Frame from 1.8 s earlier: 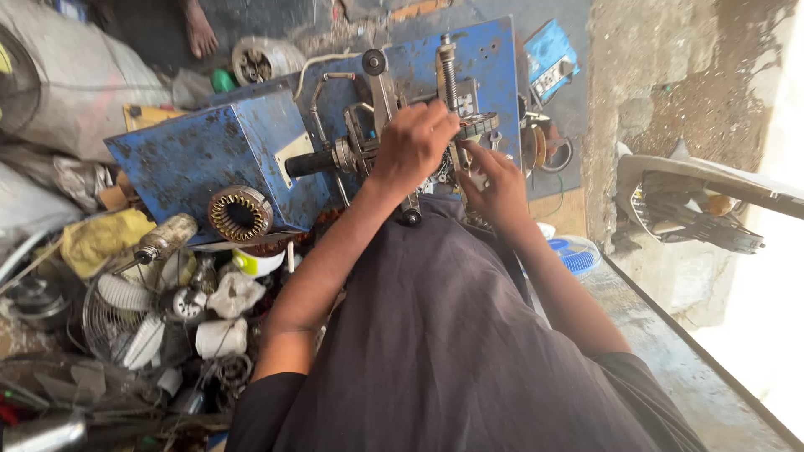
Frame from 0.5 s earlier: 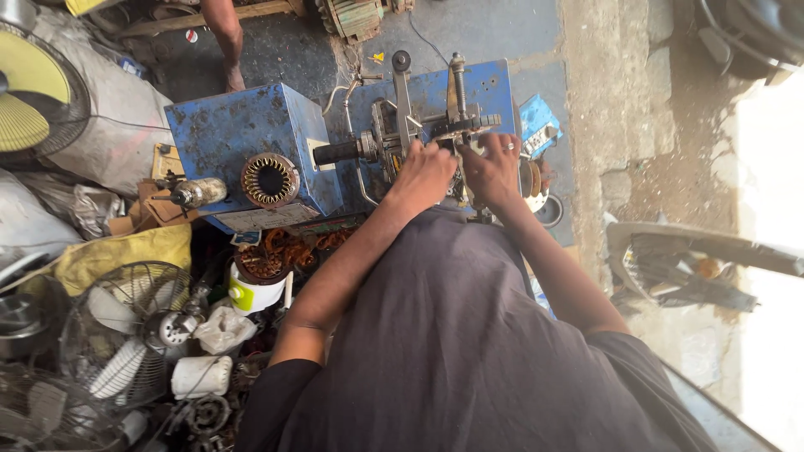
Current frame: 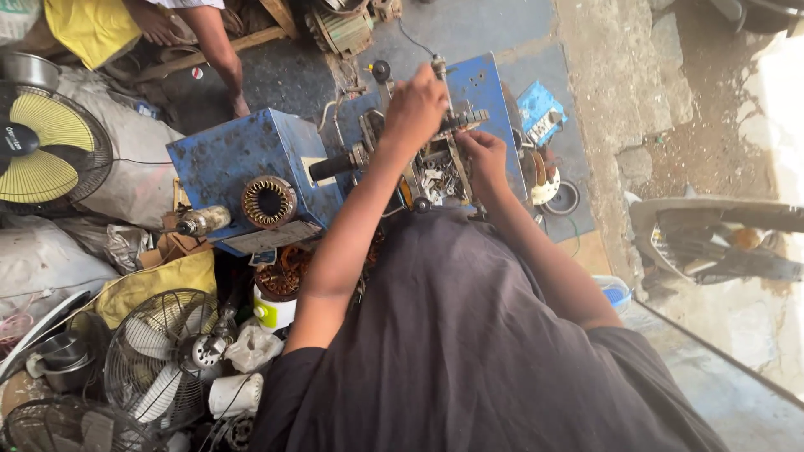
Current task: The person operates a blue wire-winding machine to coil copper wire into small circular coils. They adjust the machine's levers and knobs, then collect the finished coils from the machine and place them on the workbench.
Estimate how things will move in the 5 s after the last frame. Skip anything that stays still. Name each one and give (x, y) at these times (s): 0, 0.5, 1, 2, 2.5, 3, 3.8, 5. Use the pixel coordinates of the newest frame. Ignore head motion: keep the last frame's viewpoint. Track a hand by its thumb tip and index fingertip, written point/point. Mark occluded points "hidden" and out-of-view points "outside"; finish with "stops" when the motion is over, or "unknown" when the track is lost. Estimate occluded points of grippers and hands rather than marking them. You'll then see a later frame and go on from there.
slotted stator disc on spring-loaded spindle: (457, 123) (448, 126) (462, 128) (435, 126) (428, 131) (436, 132) (445, 138) (427, 127)
left hand: (446, 100)/(442, 101) (420, 64)/(420, 65) (423, 58)/(421, 62) (419, 55)/(420, 51) unknown
right hand: (461, 136)/(458, 139) (481, 113)/(475, 109) (465, 132)/(480, 116) (445, 119)/(439, 122) (435, 127)/(425, 126) (458, 101)/(446, 108) (426, 112)/(440, 101) (410, 110)/(416, 95)

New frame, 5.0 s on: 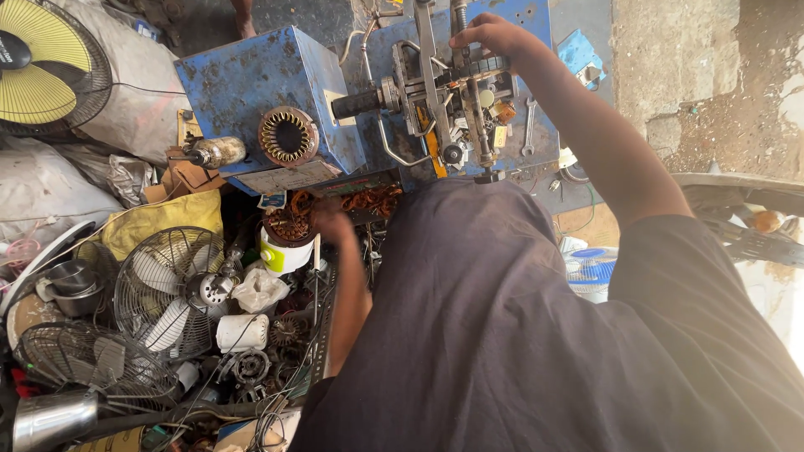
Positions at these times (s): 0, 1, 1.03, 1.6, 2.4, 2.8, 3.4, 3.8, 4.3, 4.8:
slotted stator disc on spring-loaded spindle: (472, 72) (466, 75) (466, 76) (469, 72) (471, 75) (486, 71) (498, 55) (496, 59) (470, 56) (471, 47)
left hand: (329, 194)/(323, 205) (388, 179)/(389, 182) (389, 179)/(389, 182) (369, 182)/(371, 185) (220, 151)/(222, 139) (234, 139)/(233, 123) (260, 146)/(266, 132) (264, 150)/(270, 136) (255, 167)/(259, 151) (249, 169)/(253, 153)
right hand: (457, 49)/(464, 32) (452, 51)/(464, 36) (452, 50)/(465, 34) (453, 49)/(468, 33) (458, 47)/(474, 32) (473, 41)/(476, 19) (482, 32)/(489, 4) (481, 35)/(488, 6) (451, 31)/(453, 8) (451, 30)/(455, 4)

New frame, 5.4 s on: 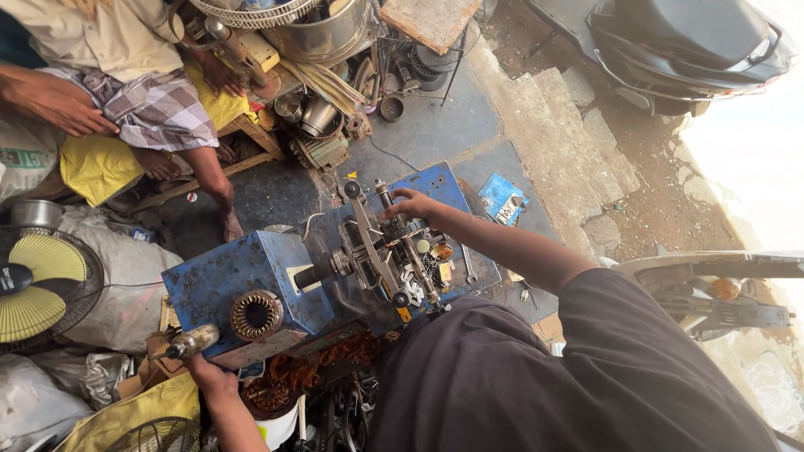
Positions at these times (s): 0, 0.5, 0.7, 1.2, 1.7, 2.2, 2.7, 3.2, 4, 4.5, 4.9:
slotted stator disc on spring-loaded spindle: (404, 231) (404, 231) (405, 232) (405, 233) (406, 234) (405, 235) (401, 239) (399, 244) (394, 247) stops
left hand: (188, 340)/(193, 323) (185, 333)/(193, 316) (185, 331)/(194, 314) (186, 331)/(194, 314) (186, 330)/(193, 312) (182, 329)/(189, 312) (175, 335)/(182, 318) (156, 322)/(160, 307) (151, 328)/(150, 316) (154, 329)/(151, 318) (155, 333)/(147, 325)
right hand: (386, 216)/(386, 199) (387, 218)/(390, 198) (389, 219)/(391, 199) (389, 221)/(391, 203) (390, 221)/(392, 205) (389, 222)/(392, 205) (385, 226)/(388, 208) (386, 225)/(387, 209) (381, 229)/(384, 212) stops

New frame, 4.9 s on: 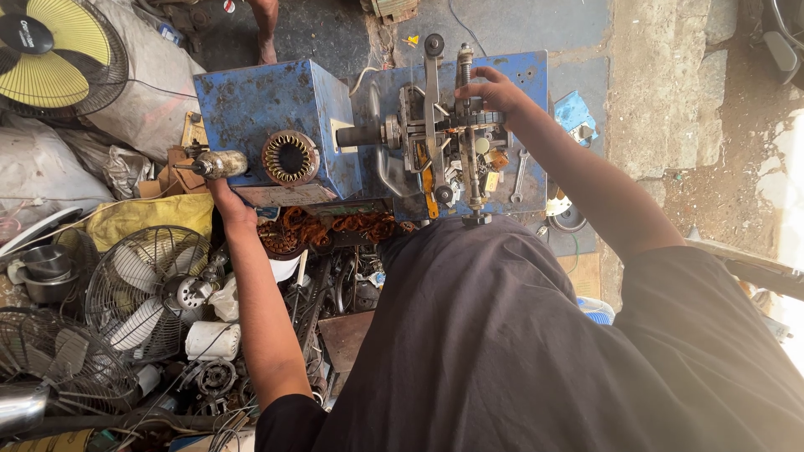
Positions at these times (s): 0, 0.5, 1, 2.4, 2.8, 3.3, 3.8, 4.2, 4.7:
slotted stator disc on spring-loaded spindle: (469, 121) (474, 113) (479, 119) hidden (491, 140) (491, 114) (478, 113) (461, 117) (473, 94)
left hand: (216, 168)/(208, 158) (204, 134)/(208, 119) (216, 138)/(227, 126) (248, 149)/(271, 137) (236, 150)/(257, 142) (227, 140)/(244, 129) (213, 137)/(223, 128) (184, 125)/(186, 110) (204, 141)/(199, 135)
right hand: (458, 96)/(465, 75) (467, 86)/(475, 62) (471, 93)/(481, 71) (481, 90)/(481, 79) (475, 102)/(488, 86) (477, 87)/(488, 70) (469, 88)/(483, 70) (465, 81)/(471, 67) (462, 116)/(498, 106)

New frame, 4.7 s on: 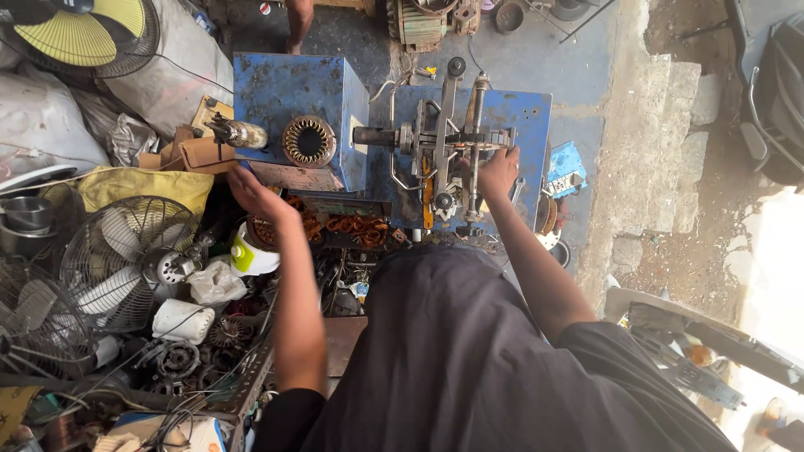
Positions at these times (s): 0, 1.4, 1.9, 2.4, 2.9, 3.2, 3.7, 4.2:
slotted stator disc on spring-loaded spindle: (479, 139) (497, 143) (492, 140) (484, 139) (479, 142) (482, 140) (492, 125) (489, 122)
left hand: (241, 173)/(233, 168) (463, 156)/(462, 137) (488, 175)/(480, 174) (481, 161)/(470, 170) (480, 162)/(469, 168) (473, 168)/(466, 172) (472, 156)/(469, 162) (492, 103)/(486, 101)
right hand: (469, 158)/(501, 150) (486, 153)/(515, 132) (502, 154)/(506, 130) (486, 155)/(504, 129) (484, 150)/(492, 131) (489, 144)/(493, 127) (487, 160)/(492, 146) (493, 135)/(488, 136)

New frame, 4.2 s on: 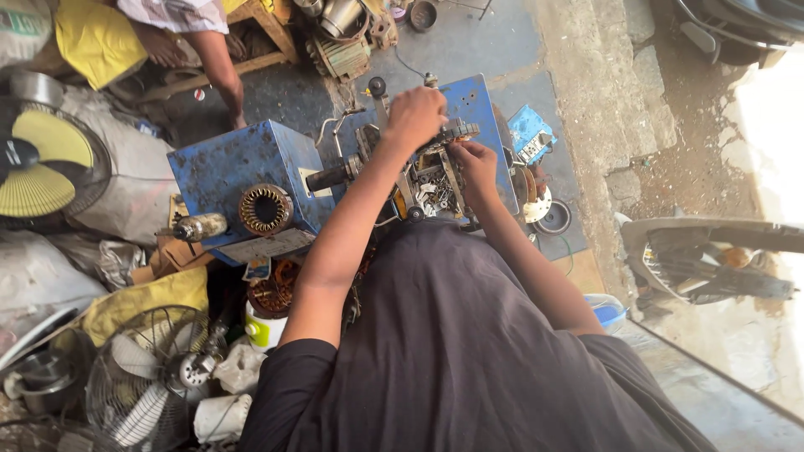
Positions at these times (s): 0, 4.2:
slotted stator disc on spring-loaded spindle: (447, 134) (462, 171)
right hand: (454, 146)/(451, 147) (485, 140)/(475, 142)

